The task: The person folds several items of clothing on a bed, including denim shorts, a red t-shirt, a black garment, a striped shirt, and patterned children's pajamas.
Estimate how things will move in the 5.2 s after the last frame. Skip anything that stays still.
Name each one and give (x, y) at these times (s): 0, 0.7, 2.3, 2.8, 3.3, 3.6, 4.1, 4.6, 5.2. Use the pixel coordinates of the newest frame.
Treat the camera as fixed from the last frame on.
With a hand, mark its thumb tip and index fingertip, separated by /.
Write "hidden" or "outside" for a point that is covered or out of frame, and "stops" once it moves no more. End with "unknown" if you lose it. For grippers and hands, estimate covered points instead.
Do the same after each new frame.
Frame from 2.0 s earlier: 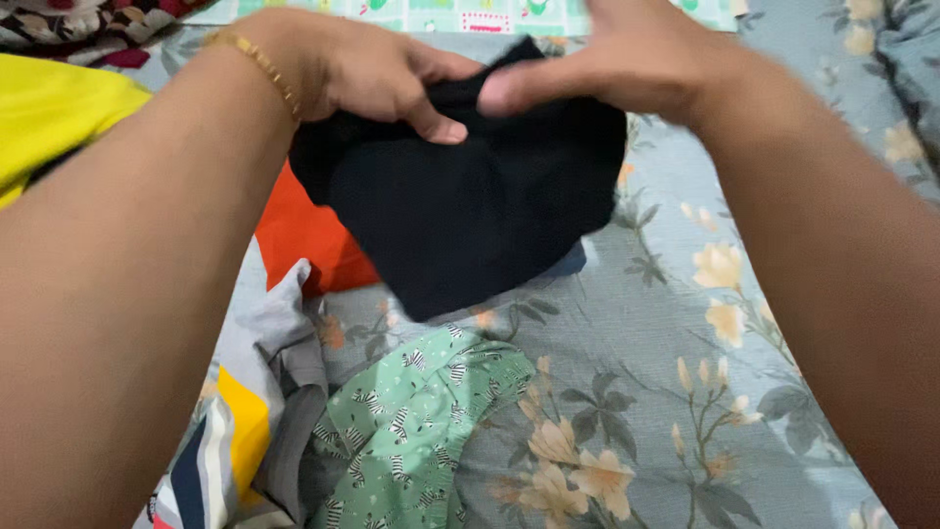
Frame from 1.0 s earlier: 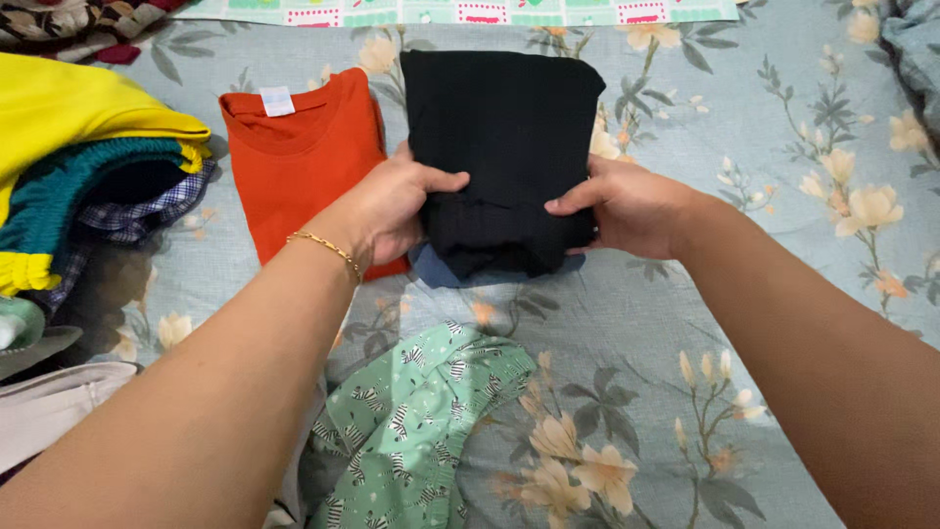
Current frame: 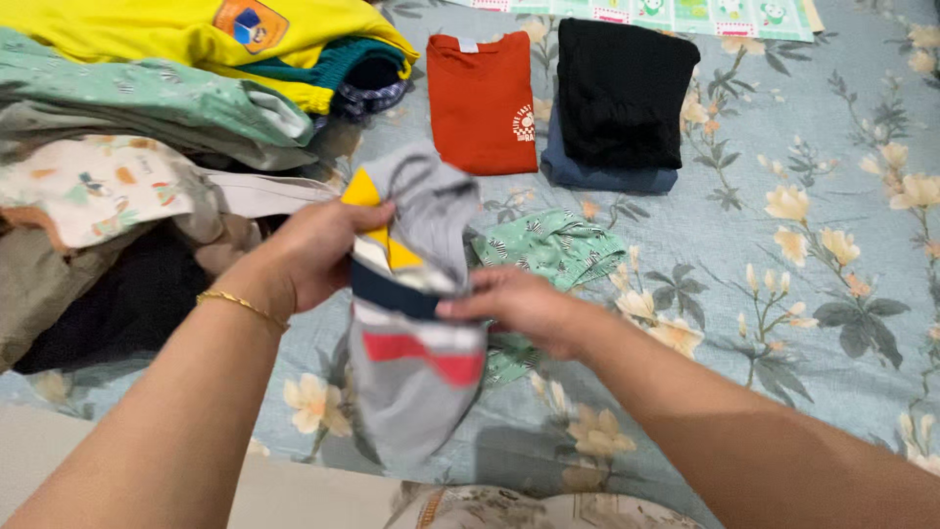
gray striped t-shirt: (414, 301) (558, 261) (776, 74) (644, 311) (633, 284) (679, 210) (681, 147) (602, 288) (609, 290)
left hand: (386, 210)/(399, 219) (543, 223)/(533, 200) unknown
right hand: (436, 312)/(433, 307) (651, 177)/(652, 148) outside (804, 444)/(786, 427) (806, 368)/(816, 334) outside/(919, 213) outside (762, 371)/(735, 345) (780, 418)/(762, 369)

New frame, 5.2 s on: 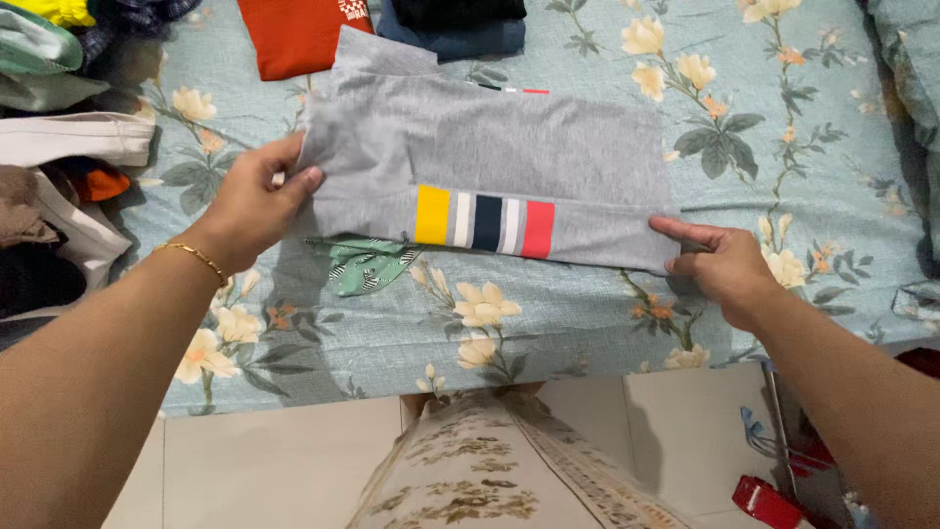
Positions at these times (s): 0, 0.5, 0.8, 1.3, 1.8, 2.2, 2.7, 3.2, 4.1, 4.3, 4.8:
gray striped t-shirt: (482, 173) (496, 169) (507, 176) (504, 168) (504, 163) (499, 181) (503, 205) (454, 199) (410, 182) (351, 120) outside
left hand: (322, 177)/(325, 149) (332, 177)/(311, 113) (405, 226)/(402, 192) (412, 54)/(382, 63) (340, 151)/(365, 131) (329, 186)/(336, 176) (417, 212)/(441, 166) (348, 53)/(389, 94) (341, 150)/(320, 143) (304, 96)/(320, 124) outside
right hand: (670, 271)/(653, 227) (673, 267)/(658, 233) (600, 249)/(592, 236) (618, 159)/(612, 111) (657, 176)/(649, 159) (675, 190)/(657, 186) (680, 209)/(690, 207) (531, 152)/(562, 151) (480, 216)/(520, 174) (401, 153)/(393, 114) outside

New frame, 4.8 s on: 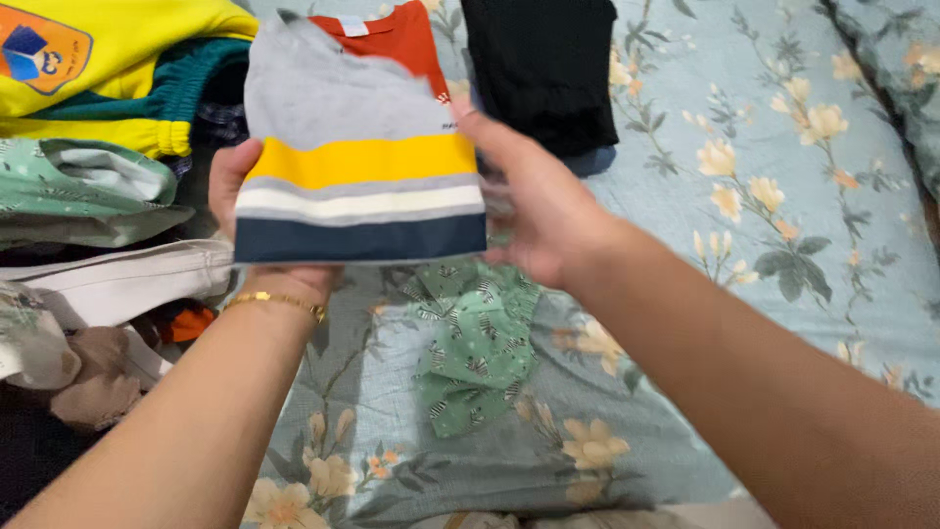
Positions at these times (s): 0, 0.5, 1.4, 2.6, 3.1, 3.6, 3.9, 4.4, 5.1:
gray striped t-shirt: (360, 154) (389, 92) (402, 90) stops
khaki shorts: hidden hidden outside outside outside outside outside outside (923, 225)
cream patterned pajamas: (29, 341) (29, 341) (29, 341) (29, 341) outside outside stops
mint green zebra-print top: (85, 176) (85, 176) (85, 176) (85, 176) outside (281, 181) stops
left hand: (247, 142)/(291, 110) (332, 93)/(346, 69) (9, 275)/outside outside outside (554, 270)/(550, 135) (692, 272)/(727, 185) (892, 23)/(840, 54) (730, 242)/(773, 218)
right hand: (457, 114)/(455, 141) (436, 66)/(448, 29) (242, 251)/(194, 176) outside outside outside outside outside (810, 277)/(837, 219)

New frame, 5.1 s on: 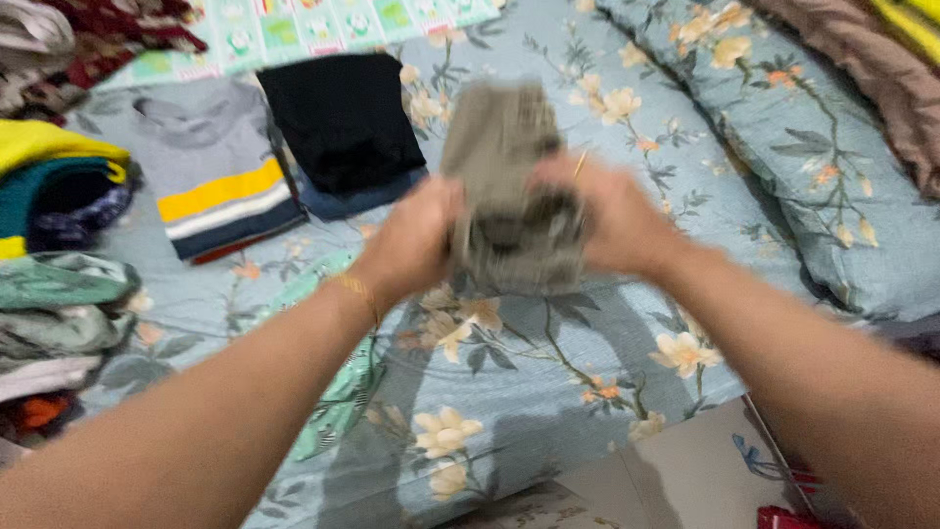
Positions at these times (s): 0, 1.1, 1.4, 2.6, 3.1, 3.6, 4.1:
khaki shorts: (511, 188) (515, 246) (513, 242) (308, 121) (299, 135) (330, 94) (330, 94)
cream patterned pajamas: outside outside outside outside outside outside (104, 480)
mint green zebra-print top: (66, 279) (66, 279) (66, 279) (66, 279) (66, 279) (66, 279) outside
left hand: (462, 241)/(479, 210) (492, 282)/(462, 286) (487, 267)/(437, 262) (296, 175)/(244, 114) (9, 316)/outside outside outside
right hand: (530, 253)/(533, 194) (527, 232)/(573, 210) (512, 198)/(534, 219) (299, 186)/(296, 131) (264, 200)/(264, 148) outside (181, 333)/(237, 292)

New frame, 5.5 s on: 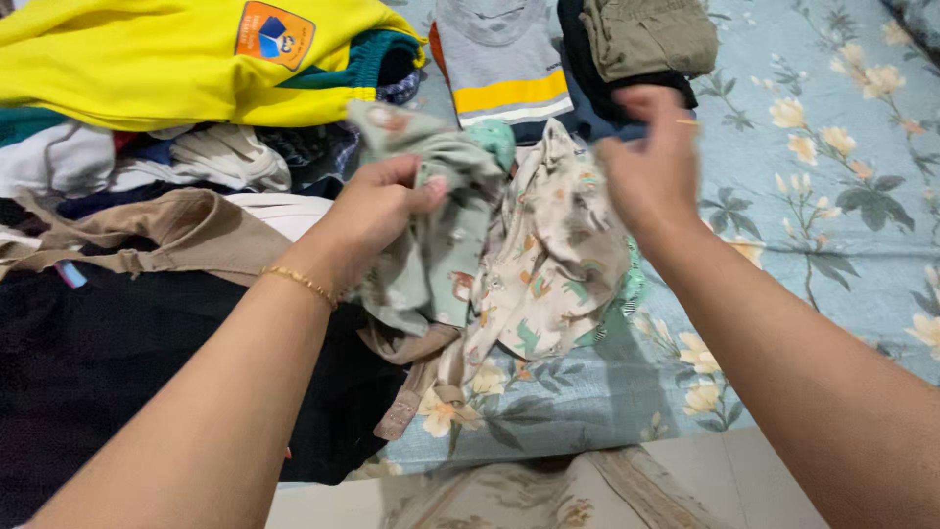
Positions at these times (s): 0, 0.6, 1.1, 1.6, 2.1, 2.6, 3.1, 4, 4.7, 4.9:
sage green patterned shorts: (426, 169) (575, 156) (649, 166) (743, 52) (749, 133) (746, 117) outside (789, 81) (689, 224) (683, 222)
left hand: (444, 185)/(447, 191) (508, 76)/outside (684, 36)/outside outside outside (727, 61)/(681, 52) outside (871, 18)/outside (699, 264)/(723, 231) (685, 244)/(657, 205)
right hand: (598, 152)/(623, 105) (536, 61)/(523, 53) (797, 79)/(792, 60) outside outside outside outside outside (765, 275)/(736, 265) (745, 211)/(722, 206)

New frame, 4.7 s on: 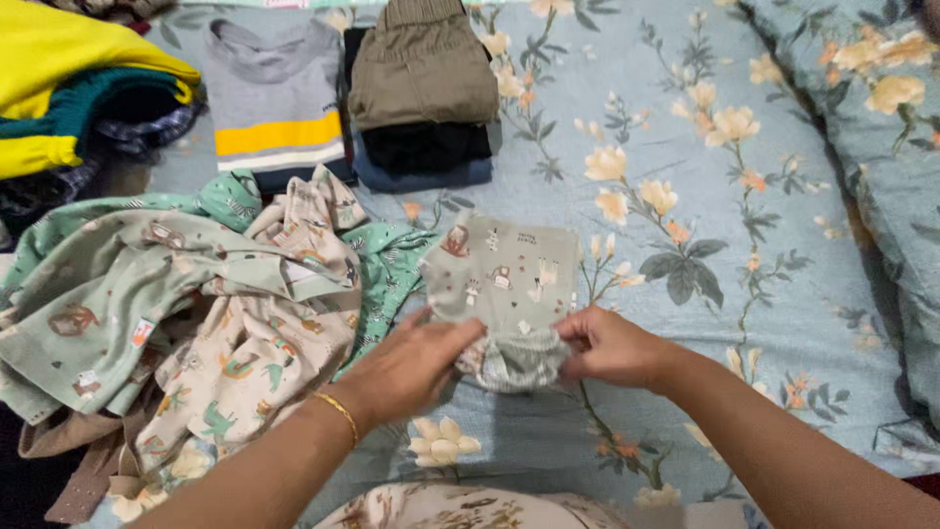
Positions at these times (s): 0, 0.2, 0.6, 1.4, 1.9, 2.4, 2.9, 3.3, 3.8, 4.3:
sage green patterned shorts: (507, 294) (514, 288) (517, 274) (489, 218) (491, 234) stops
sage green patterned shirt with brown collar: (125, 301) (125, 301) (125, 301) (54, 293) (150, 249) (198, 223) (443, 153) (471, 226) (510, 275) (494, 118)
left hand: (456, 357)/(481, 322) (461, 329)/(445, 281) (452, 292)/(430, 256) (265, 246)/(266, 216) outside outside outside (252, 173)/(245, 147) (309, 76)/(302, 52) (247, 92)/(243, 47)
right hand: (557, 363)/(538, 347) (553, 285)/(539, 277) (478, 325)/(470, 253) (439, 278)/(431, 223) (267, 225)/(286, 197) (313, 267)/(358, 202) (544, 115)/(581, 58) (659, 179)/(658, 142) (745, 107)/(745, 50) (897, 107)/(894, 118)

